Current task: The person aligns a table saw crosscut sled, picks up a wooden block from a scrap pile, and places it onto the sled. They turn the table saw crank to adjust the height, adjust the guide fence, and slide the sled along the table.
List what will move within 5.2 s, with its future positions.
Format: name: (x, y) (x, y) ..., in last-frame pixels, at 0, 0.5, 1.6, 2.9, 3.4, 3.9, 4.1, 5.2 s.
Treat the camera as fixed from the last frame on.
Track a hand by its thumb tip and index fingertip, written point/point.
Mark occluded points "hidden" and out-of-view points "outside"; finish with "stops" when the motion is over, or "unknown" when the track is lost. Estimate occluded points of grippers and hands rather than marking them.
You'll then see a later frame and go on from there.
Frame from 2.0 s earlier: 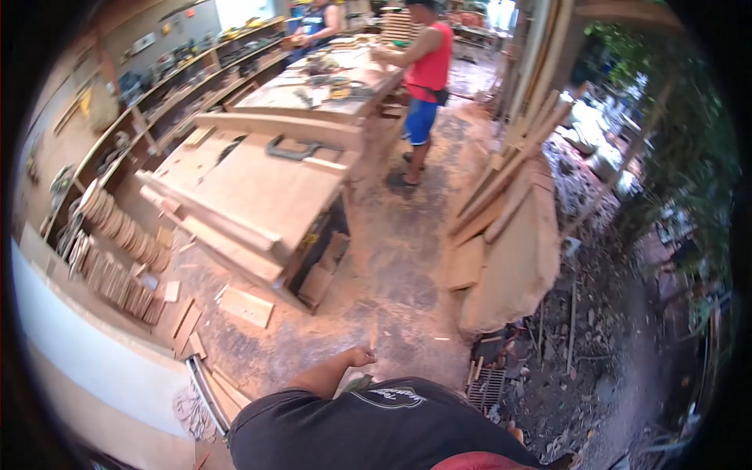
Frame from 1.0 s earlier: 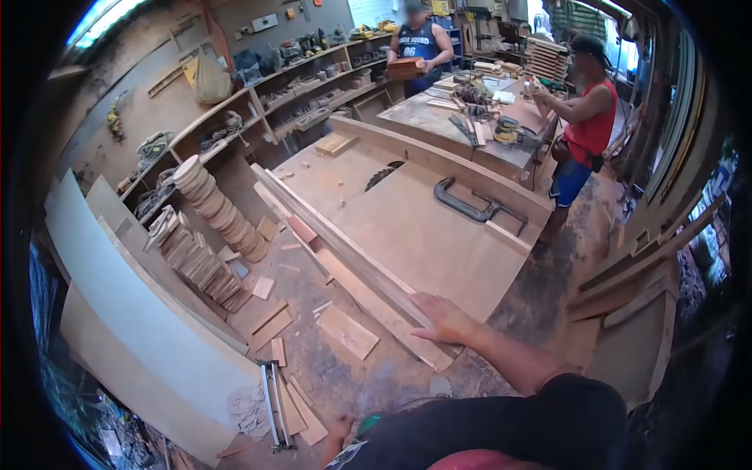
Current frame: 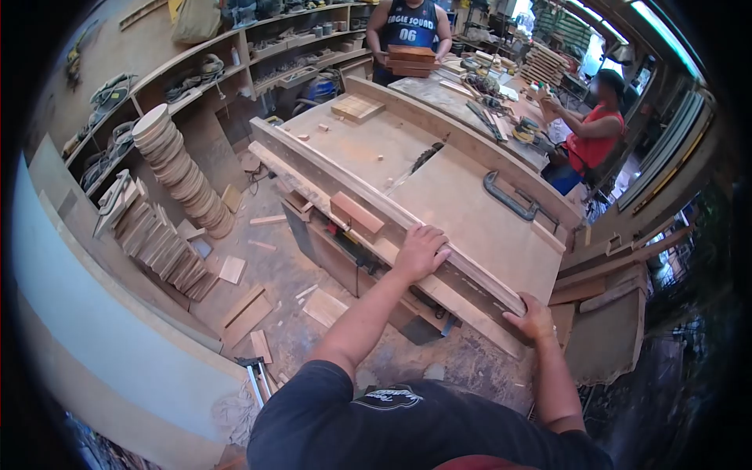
wooden crosscut sled: (425, 202) (425, 203) (437, 175) (451, 166) (449, 170) (443, 184) (429, 189) (431, 171)
left hand: (448, 251)/(446, 239) (446, 253)/(444, 239) (336, 404)/(336, 405) outside outside/(302, 469) (304, 452)/(303, 452) (313, 430)/(308, 429) (259, 370)/(259, 371)
right hand: (507, 314)/(519, 295) (506, 315)/(520, 296) (479, 281)/(489, 263) (489, 294)/(504, 267) (489, 308)/(500, 282) (454, 270)/(462, 243) (459, 272)/(462, 246) (350, 195)/(360, 172)

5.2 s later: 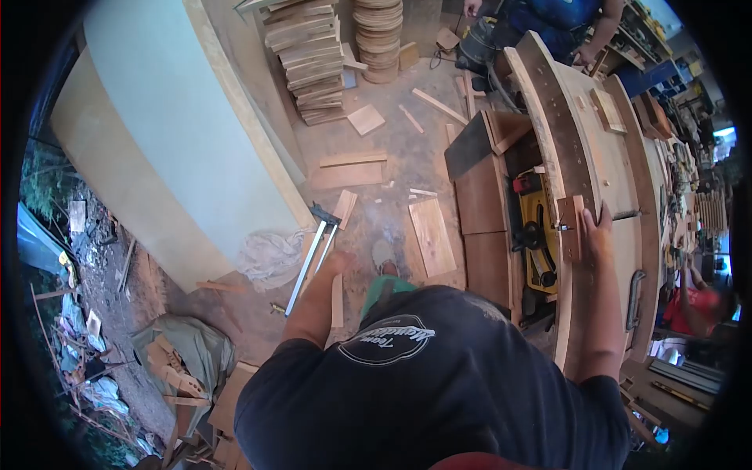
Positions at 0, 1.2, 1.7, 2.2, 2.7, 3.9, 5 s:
wooden crosscut sled: (611, 217) (602, 128) (611, 117) (619, 134) (633, 187) (643, 279) (644, 277)
left hand: (355, 260)/(352, 257) (343, 223)/(337, 225) (382, 175)/(372, 178) (372, 173)/(368, 174) (399, 136)/(401, 130) (522, 260)/(524, 255) (516, 294)/(516, 287)
right hand: (589, 212)/(607, 201) (559, 105)/(559, 84) (560, 102)/(557, 87) (557, 104)/(557, 92) (559, 103)/(557, 90) (598, 346)/(609, 345) (600, 347)/(605, 343)

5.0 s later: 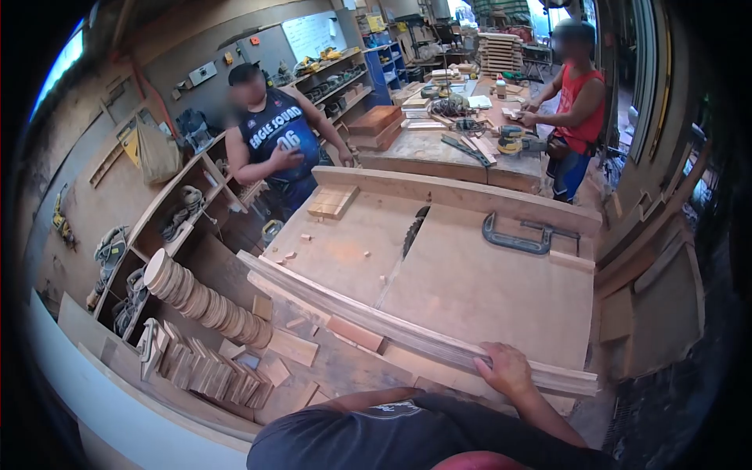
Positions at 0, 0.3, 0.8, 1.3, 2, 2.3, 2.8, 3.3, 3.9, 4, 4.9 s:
wooden crosscut sled: (429, 270) (428, 273) (451, 264) (461, 266) (446, 260) (442, 257) (400, 266) (377, 270) (366, 269) stops
left hand: (419, 391)/(422, 383) (417, 390)/(421, 383) (392, 395)/(396, 391) (385, 393)/(386, 393) (425, 325)/(421, 320) (426, 330)/(420, 325) (414, 318)/(410, 315) (346, 387)/(348, 380) (318, 420)/(324, 415) (321, 424)/(327, 421) (307, 424)/(309, 426)
right hand: (478, 361)/(485, 346) (477, 363)/(484, 347) (479, 361)/(488, 346) (478, 362)/(488, 349) (475, 358)/(483, 346) (471, 356)/(479, 346) (448, 356)/(457, 338) (413, 353)/(429, 328) stops

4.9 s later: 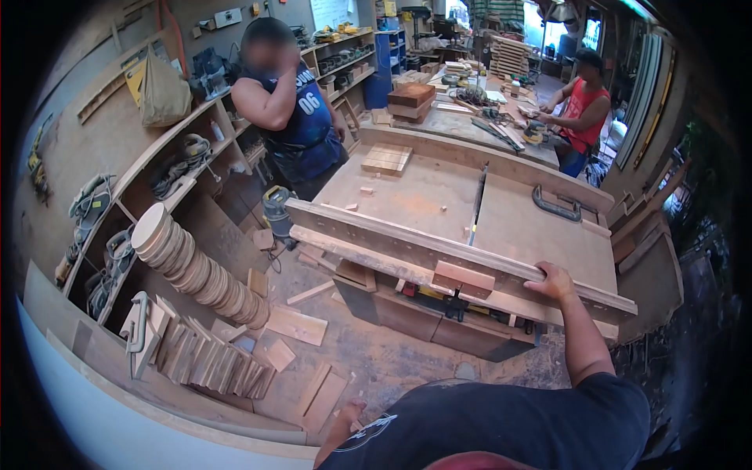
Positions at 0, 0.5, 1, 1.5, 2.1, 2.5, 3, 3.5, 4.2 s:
wooden crosscut sled: (472, 214) (470, 213) (470, 214) (473, 213) (477, 212) (498, 209) (504, 207) (503, 207) (484, 207)
left hand: (364, 405)/(363, 407) (356, 397)/(357, 403) (357, 402)/(357, 407) (356, 404)/(358, 408) (361, 399)/(360, 403) (387, 382)/(387, 382) (411, 379)/(409, 381) (392, 384)/(391, 387) (391, 383)/(386, 388)

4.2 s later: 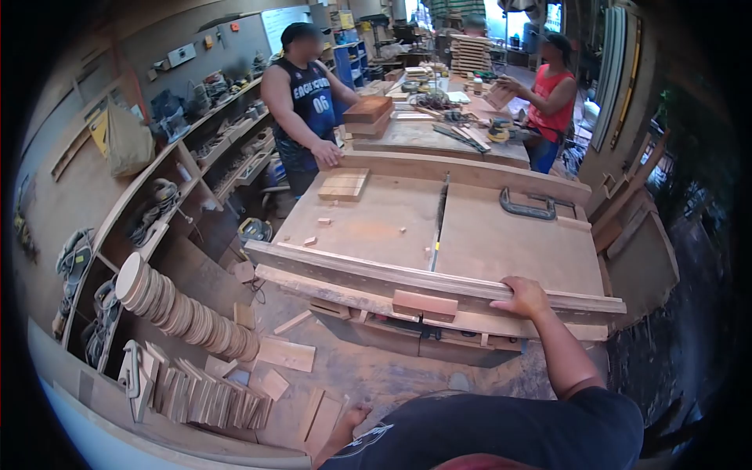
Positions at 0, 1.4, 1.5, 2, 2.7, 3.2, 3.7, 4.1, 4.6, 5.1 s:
wooden crosscut sled: (437, 229) (438, 226) (439, 226) (444, 227) (460, 224) (471, 224) (472, 224) (470, 224) (464, 220) (390, 215)
left hand: (373, 408)/(370, 413) (368, 403)/(367, 406) (361, 388)/(361, 392) (341, 255)/(338, 248) (364, 246)/(355, 250) (359, 243)/(350, 251) (355, 243)/(346, 252) (356, 243)/(347, 253) (355, 245)/(348, 252) (356, 246)/(352, 248)
right hand: (493, 304)/(505, 283) (494, 304)/(505, 284) (494, 304)/(505, 284) (495, 303)/(506, 283) (495, 303)/(506, 285) (500, 301)/(506, 283) (501, 301)/(509, 286) (502, 300)/(509, 285) (500, 300)/(506, 284) (419, 291)/(432, 274)

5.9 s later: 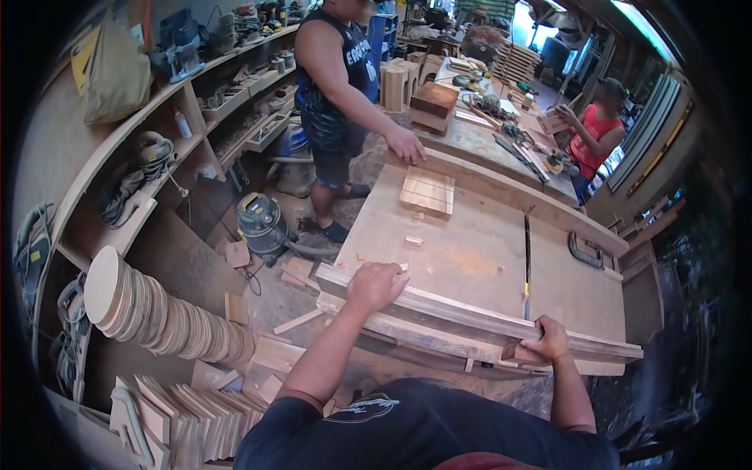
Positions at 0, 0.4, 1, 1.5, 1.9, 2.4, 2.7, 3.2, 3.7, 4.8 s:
wooden crosscut sled: (488, 256) (492, 248) (507, 255) (526, 261) (531, 260) (532, 260) (532, 260) (531, 259) (504, 255) (537, 302)
left hand: (405, 279)/(398, 275) (407, 280)/(399, 278) (407, 282)/(401, 277) (404, 281)/(399, 278) (404, 281)/(401, 279) (402, 279)/(400, 277) (403, 279)/(401, 277) (403, 279)/(401, 277) (403, 280)/(399, 275) (515, 367)/(518, 347)
right hand: (523, 343)/(541, 329) (523, 343)/(541, 328) (523, 342)/(543, 331) (524, 343)/(542, 330) (524, 343)/(542, 330) (524, 342)/(541, 330) (524, 343)/(542, 331) (525, 343)/(542, 330) (523, 346)/(542, 333) (561, 347)/(567, 330)

